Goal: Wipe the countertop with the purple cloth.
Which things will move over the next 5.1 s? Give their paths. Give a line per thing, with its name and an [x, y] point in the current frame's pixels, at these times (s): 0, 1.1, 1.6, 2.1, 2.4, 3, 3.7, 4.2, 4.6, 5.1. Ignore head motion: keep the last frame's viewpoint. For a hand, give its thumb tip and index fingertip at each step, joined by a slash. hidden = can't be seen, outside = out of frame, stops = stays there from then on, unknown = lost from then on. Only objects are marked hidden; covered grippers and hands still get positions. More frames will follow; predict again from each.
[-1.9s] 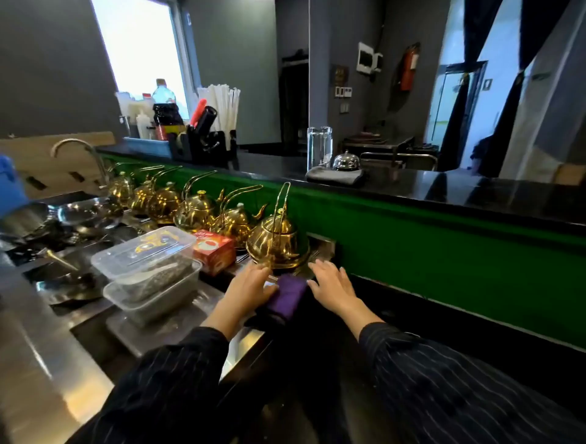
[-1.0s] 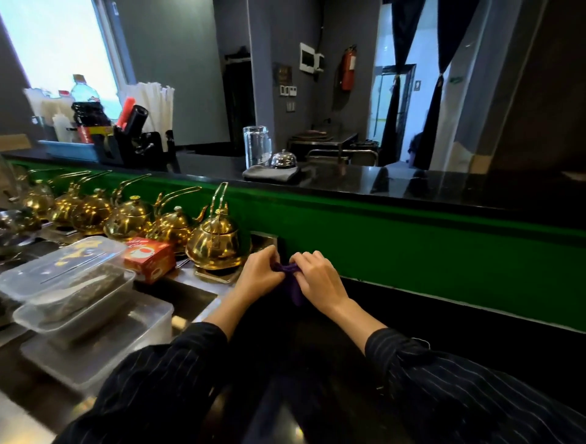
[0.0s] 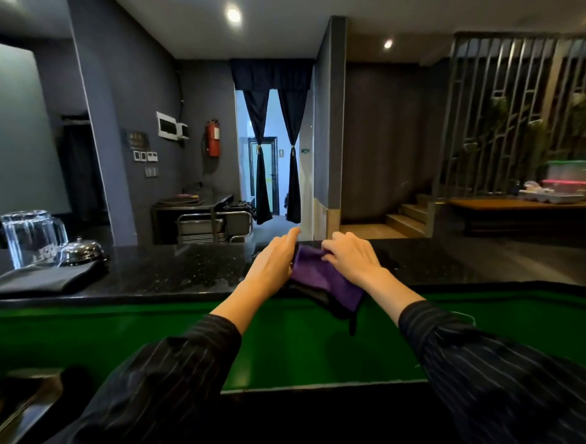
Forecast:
purple cloth: [325, 279] [299, 253] [298, 247] [246, 250] [250, 250] [253, 258] [217, 266] [263, 257] [187, 261] [190, 268]
left hand: [284, 256]/[296, 229] [234, 269]/[242, 266] [232, 269]/[244, 263] [210, 275]/[217, 267] [201, 274]/[210, 267] [184, 269]/[195, 267] [170, 289]/[171, 278] [156, 298]/[166, 277] [152, 301]/[165, 276] [144, 326]/[144, 277]
right hand: [322, 253]/[325, 251] [271, 262]/[277, 249] [263, 240]/[272, 244] [237, 244]/[245, 257] [219, 250]/[233, 245] [220, 263]/[228, 252] [183, 275]/[190, 264] [229, 255]/[250, 248] [159, 268]/[174, 258] [150, 270]/[167, 261]

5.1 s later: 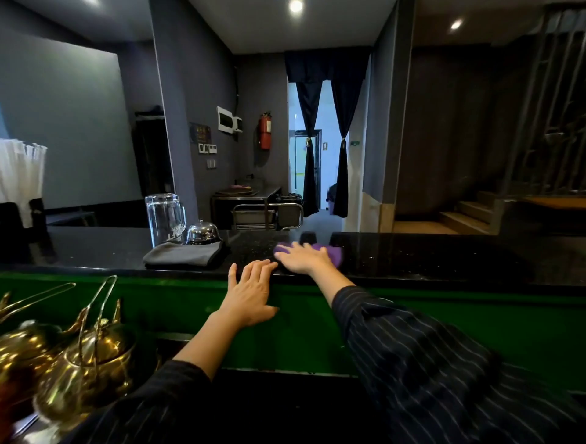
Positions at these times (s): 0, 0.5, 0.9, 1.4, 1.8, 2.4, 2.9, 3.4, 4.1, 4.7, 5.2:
purple cloth: [311, 254] [422, 260] [465, 261] [456, 241] [363, 239] [471, 252] [414, 262] [314, 246] [344, 251] [346, 269] [408, 277]
left hand: [279, 305]/[274, 259] [278, 316]/[268, 262] [397, 277]/[375, 257] [409, 278]/[381, 253] [405, 279]/[361, 248] [408, 278]/[361, 249] [387, 290]/[367, 250] [303, 281]/[275, 233] [303, 282]/[270, 251] [295, 284]/[268, 252] [379, 258]/[377, 251]
right hand: [276, 253]/[283, 246] [387, 257]/[397, 248] [427, 258]/[436, 249] [416, 237]/[429, 234] [338, 242]/[340, 235] [436, 247]/[440, 240] [373, 253]/[389, 246] [276, 245]/[287, 236] [304, 247]/[318, 238] [314, 273]/[313, 266] [403, 233]/[398, 254]

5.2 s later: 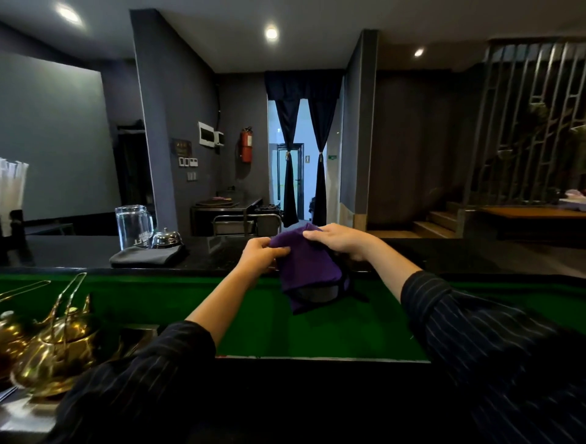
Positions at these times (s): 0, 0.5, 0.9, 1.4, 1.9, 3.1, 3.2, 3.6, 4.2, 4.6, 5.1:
purple cloth: [309, 265] [381, 260] [364, 273] [339, 248] [370, 249] [302, 246] [276, 245] [297, 244] [234, 250] [292, 255] [281, 260]
left hand: [289, 252]/[288, 247] [366, 246]/[365, 244] [340, 249]/[337, 247] [309, 251]/[315, 246] [311, 255]/[316, 253] [257, 275]/[244, 262] [256, 273]/[245, 259] [214, 278]/[221, 260] [204, 294]/[216, 256] [182, 296]/[197, 258] [187, 295]/[196, 257]
right hand: [303, 232]/[303, 249] [401, 243]/[395, 240] [360, 258]/[369, 258] [319, 244]/[331, 239] [358, 245]/[359, 240] [274, 245]/[287, 241] [251, 247]/[259, 240] [276, 243]/[282, 240] [215, 255]/[213, 250] [280, 258]/[276, 252] [252, 258]/[268, 254]

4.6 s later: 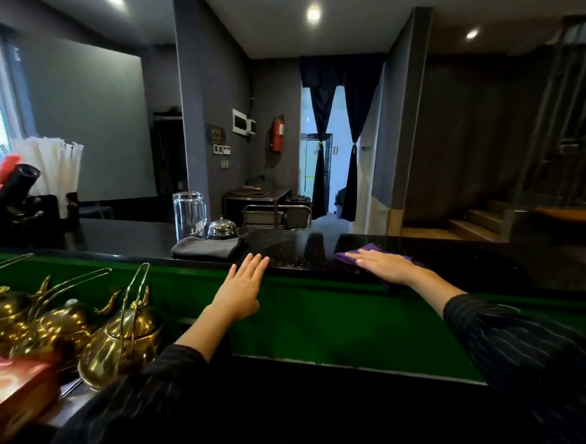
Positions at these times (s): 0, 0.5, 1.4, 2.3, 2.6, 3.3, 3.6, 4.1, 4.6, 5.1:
purple cloth: [370, 256] [355, 261] [397, 257] [497, 255] [440, 246] [452, 246] [508, 258] [462, 275] [533, 266] [370, 237]
left hand: [250, 296]/[265, 255] [254, 294]/[264, 253] [265, 300]/[266, 259] [370, 260]/[361, 249] [371, 258]/[365, 250] [358, 258]/[361, 251] [359, 258]/[360, 251] [360, 259]/[360, 251] [359, 260]/[358, 251] [317, 250]/[317, 235]
right hand: [357, 259]/[348, 252] [323, 258]/[338, 253] [373, 254]/[371, 248] [468, 251]/[468, 245] [404, 240]/[418, 238] [426, 242]/[427, 239] [476, 252]/[478, 247] [437, 266]/[429, 257] [487, 257]/[495, 254] [334, 233]/[340, 230]

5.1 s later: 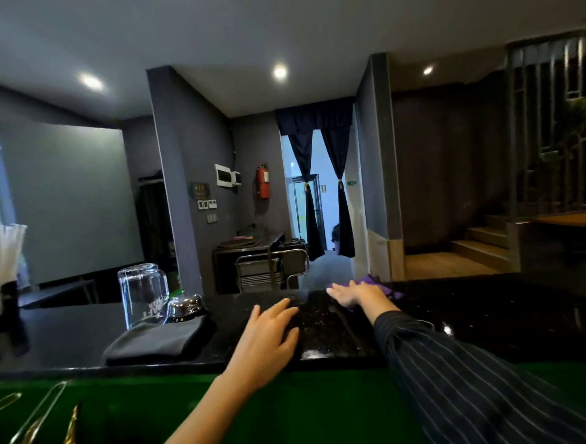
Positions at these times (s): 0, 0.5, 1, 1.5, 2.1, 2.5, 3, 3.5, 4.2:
purple cloth: [368, 288] [276, 316] [300, 318] [286, 353] outside outside outside outside outside
left hand: [298, 326]/[298, 302] [273, 370]/[266, 339] [219, 425]/[229, 348] [231, 418]/[231, 400] outside outside outside outside outside
right hand: [323, 290]/[331, 283] [254, 328]/[251, 318] [257, 325]/[262, 314] [277, 381]/[243, 350] outside outside outside outside outside

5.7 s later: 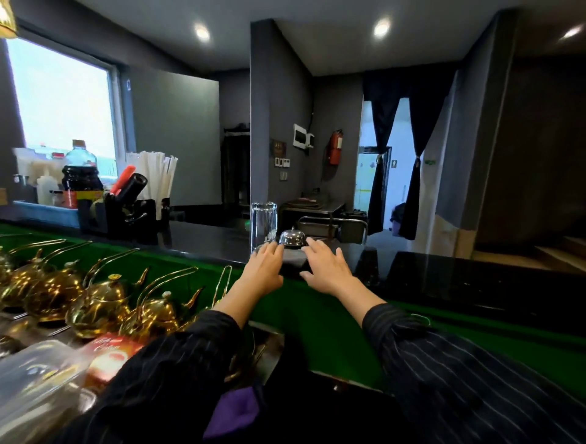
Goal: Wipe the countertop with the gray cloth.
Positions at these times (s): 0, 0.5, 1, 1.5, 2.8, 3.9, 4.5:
gray cloth: [293, 258] [290, 265] [379, 251] outside outside [575, 275] outside
left hand: [279, 276]/[280, 245] [274, 272]/[281, 258] [359, 260]/[355, 251] outside [584, 305]/[582, 297] [579, 301]/[581, 296] [579, 301]/[576, 298]
right hand: [301, 272]/[304, 245] [302, 281]/[298, 260] [409, 259]/[400, 249] outside [565, 280]/[566, 275] [549, 268]/[548, 264] outside

